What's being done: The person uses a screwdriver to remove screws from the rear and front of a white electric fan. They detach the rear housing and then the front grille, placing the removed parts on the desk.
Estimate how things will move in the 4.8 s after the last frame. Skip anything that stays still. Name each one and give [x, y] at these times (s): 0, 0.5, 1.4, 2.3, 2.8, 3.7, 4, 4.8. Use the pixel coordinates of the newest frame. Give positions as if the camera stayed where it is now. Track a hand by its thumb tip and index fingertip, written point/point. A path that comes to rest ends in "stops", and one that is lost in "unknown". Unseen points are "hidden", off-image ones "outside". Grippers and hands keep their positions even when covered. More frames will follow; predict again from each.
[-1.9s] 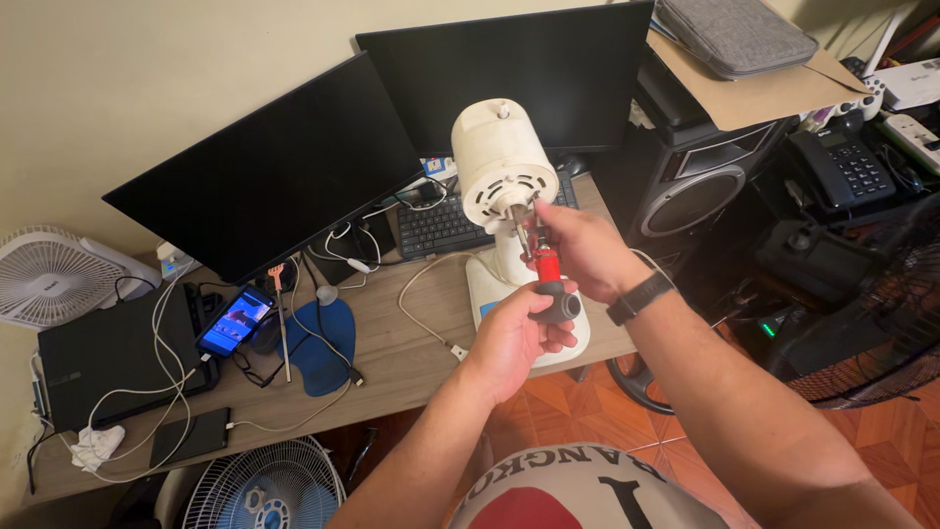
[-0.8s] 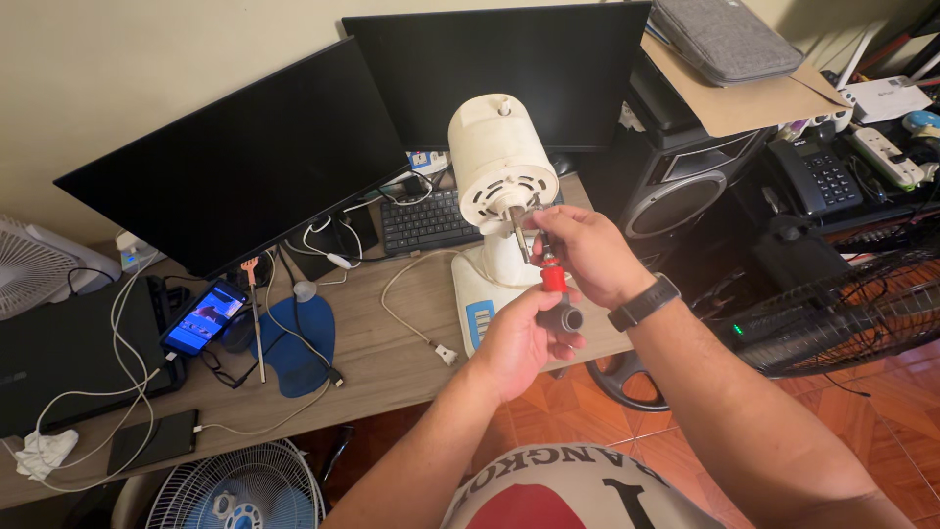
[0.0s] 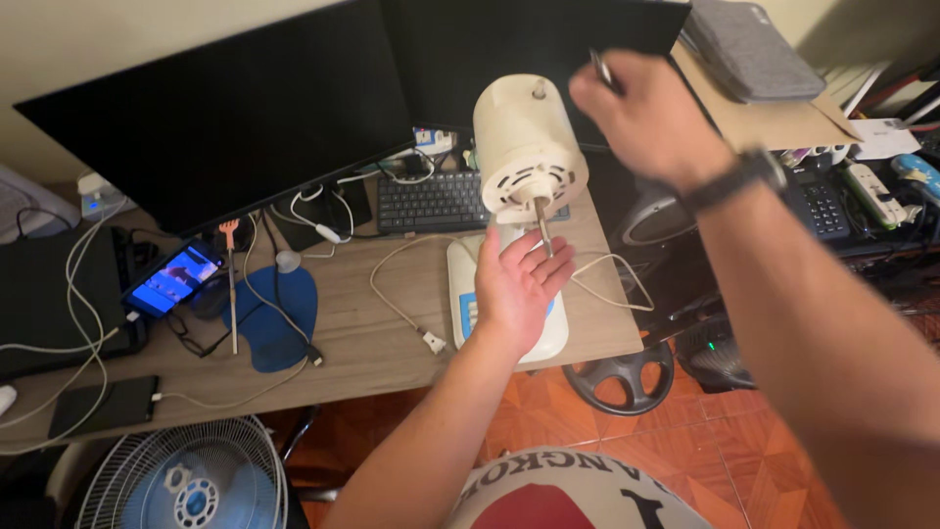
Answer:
red and black T-handle screwdriver: [605, 73] [530, 89] [649, 303] [537, 383] [555, 384] [640, 445] [643, 475] [621, 452]
white electric fan without blades: [526, 194] [518, 204] [441, 262] stops
left hand: [490, 233]/[544, 235] [481, 226]/[557, 230] [437, 262]/[506, 260] [472, 248]/[539, 269] [520, 257]/[543, 285] [617, 334]/[622, 363] [621, 359]/[624, 383] [520, 340]/[530, 355]
right hand: [572, 91]/[577, 97] [500, 103]/[525, 90] [621, 263]/[601, 271] [527, 367]/[513, 374] [546, 369]/[534, 372] [640, 427]/[624, 430] [641, 454]/[628, 456] [613, 447]/[603, 457]

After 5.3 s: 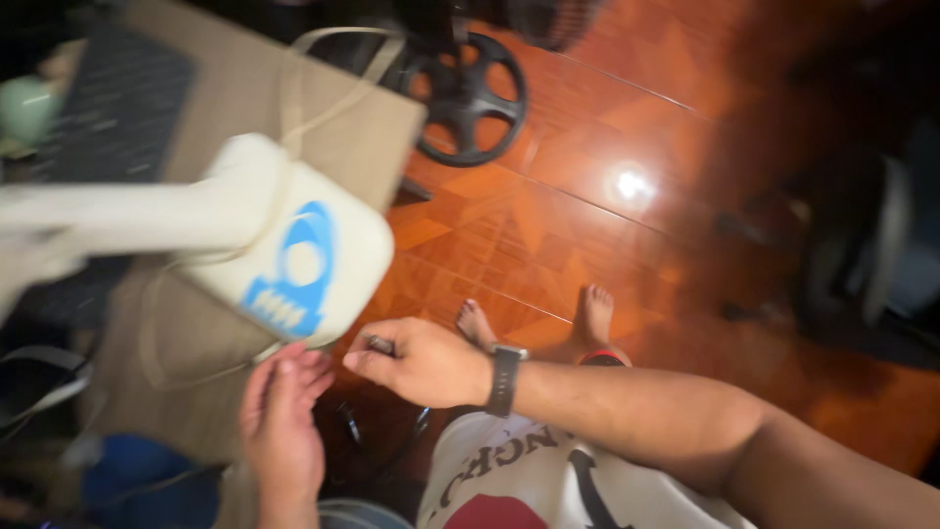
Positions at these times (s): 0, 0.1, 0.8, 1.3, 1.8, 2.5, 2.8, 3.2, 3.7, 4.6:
red and black T-handle screwdriver: [382, 345] [349, 345] [171, 453] [150, 492] [104, 517] [95, 501] [141, 471] [133, 483] [83, 477] [61, 494]
white electric fan without blades: [191, 217] [191, 217] [191, 217] [191, 217] [191, 217] [191, 217] [220, 231] [205, 248] [145, 289] outside
left hand: [284, 365]/[298, 347] [266, 380]/[278, 357] [76, 478]/[101, 436] [189, 523]/[238, 497] outside/[179, 482] outside/[114, 514] outside outside outside [6, 451]/[39, 398]
right hand: [355, 361]/[361, 365] [316, 368]/[328, 380] [75, 401]/[94, 419] outside/[0, 453] outside outside outside/[8, 422] outside outside outside

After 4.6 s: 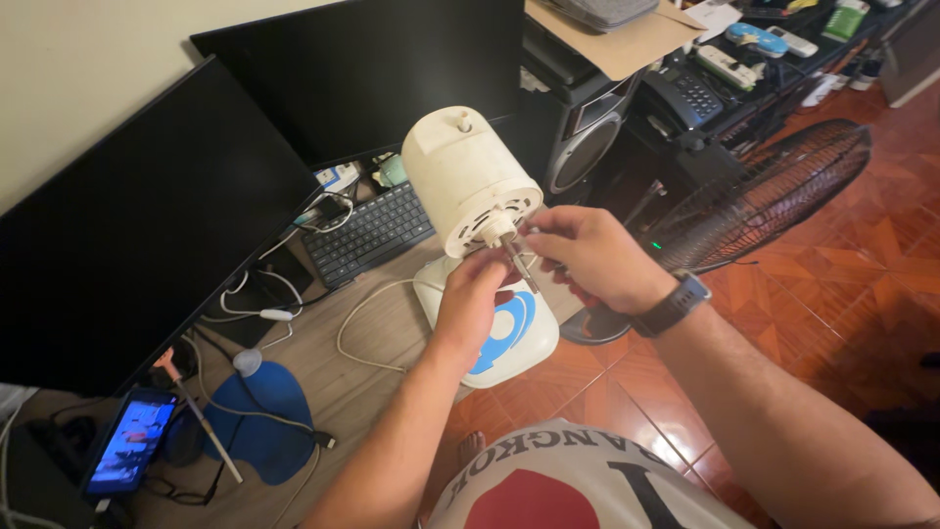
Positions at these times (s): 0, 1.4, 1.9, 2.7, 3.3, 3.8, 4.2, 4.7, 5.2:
red and black T-handle screwdriver: [579, 294] [614, 335] [560, 345] [510, 319] [501, 303] [494, 284] [483, 282] [483, 275] [478, 283]
left hand: [495, 267]/[511, 255] [611, 366]/[611, 347] [579, 382]/[571, 371] [488, 253]/[496, 265] [487, 236]/[498, 244] [473, 220]/[488, 232] [468, 218]/[494, 237] [461, 212]/[482, 227] [467, 212]/[487, 229]
right hand: [535, 241]/[525, 241] [611, 234]/[596, 239] [570, 320]/[543, 322] [530, 345]/[518, 339] [527, 327]/[509, 329] [498, 332]/[493, 318] [479, 356]/[473, 330] [482, 340]/[502, 282] [490, 371]/[456, 321]

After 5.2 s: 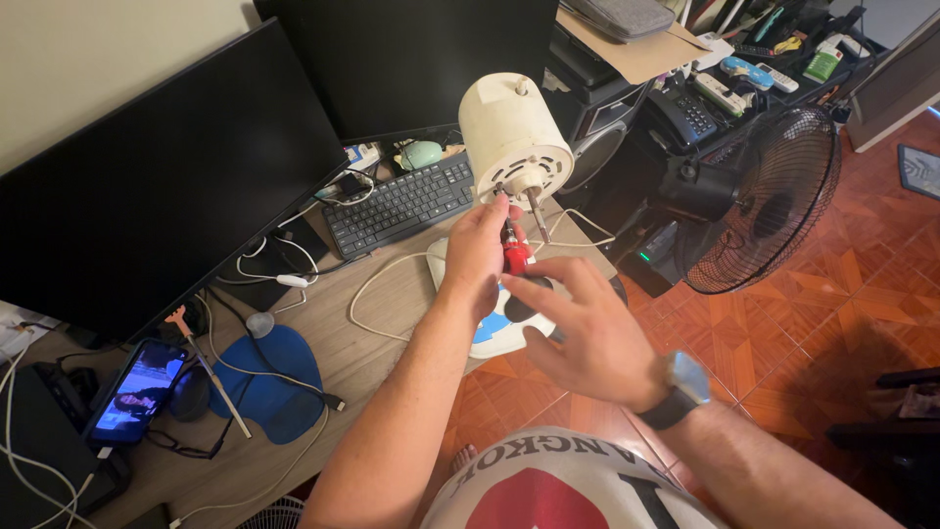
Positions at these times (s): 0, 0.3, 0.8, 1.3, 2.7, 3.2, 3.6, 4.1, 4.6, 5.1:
red and black T-handle screwdriver: [515, 257] [517, 268] [528, 274] [524, 259] [517, 253] [517, 253] [513, 257] [509, 252] stops
white electric fan without blades: [514, 179] [514, 179] [545, 194] [565, 186] [575, 178] [578, 171] [582, 171] [587, 169] [590, 167] [597, 165]
left hand: [501, 196]/[517, 214] [511, 201]/[519, 221] [533, 186]/[529, 211] [522, 183]/[529, 211] [529, 177]/[519, 187] [532, 175]/[520, 185] [515, 167]/[522, 188] [527, 178]/[514, 185] [506, 171]/[520, 190] [517, 183]/[498, 180]
right hand: [534, 334]/[507, 283] [600, 157]/[601, 113] [514, 118]/[502, 110] [517, 128]/[517, 117] [515, 116]/[517, 107] stops

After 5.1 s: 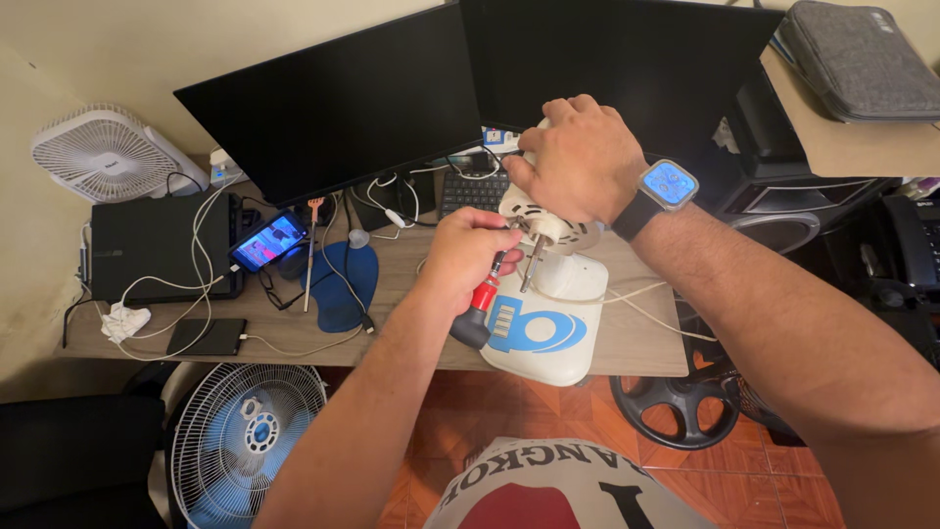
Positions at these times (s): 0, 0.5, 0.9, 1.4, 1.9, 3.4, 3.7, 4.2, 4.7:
red and black T-handle screwdriver: [483, 295] [494, 298] [477, 310] [486, 297] [514, 315] [599, 321] [605, 324] [618, 321] [618, 320]
white electric fan without blades: [552, 240] [554, 241] [555, 244] [546, 245] [567, 253] stops
left hand: [517, 231]/[506, 222] [525, 238]/[508, 218] [518, 234]/[505, 215] [514, 229]/[512, 223] [519, 244]/[523, 239] [613, 261]/[608, 278] [611, 266]/[616, 284] [614, 267]/[619, 286] [610, 263]/[627, 283]
right hand: [511, 163]/[532, 157] [514, 163]/[533, 157] [520, 165]/[541, 162] [516, 164]/[533, 160] [655, 164]/[655, 148] [564, 369]/[604, 333] [586, 381]/[574, 335] [594, 389]/[631, 345] [581, 373]/[661, 332]

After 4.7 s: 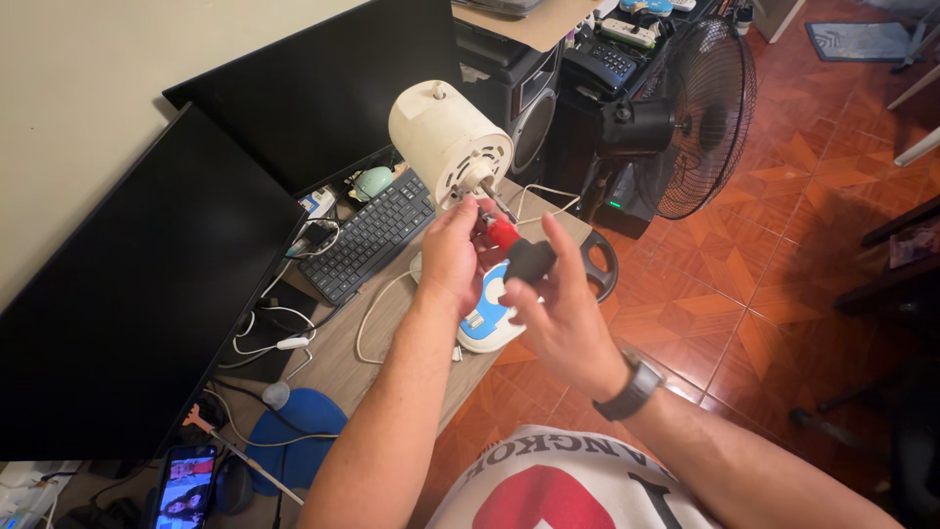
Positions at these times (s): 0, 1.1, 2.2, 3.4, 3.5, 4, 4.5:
red and black T-handle screwdriver: [504, 235] [490, 257] [504, 244] [486, 248] [488, 246] [502, 250] [565, 241]
left hand: [466, 198]/[488, 206] [465, 202]/[488, 214] [468, 201]/[490, 205] [458, 199]/[474, 214] [456, 200]/[475, 215] [470, 204]/[480, 223] [398, 238]/[466, 236]
right hand: [509, 291]/[540, 220] [529, 291]/[531, 236] [506, 289]/[514, 235] [502, 299]/[534, 215] [512, 280]/[520, 229] [507, 287]/[518, 243] [537, 250]/[543, 260]

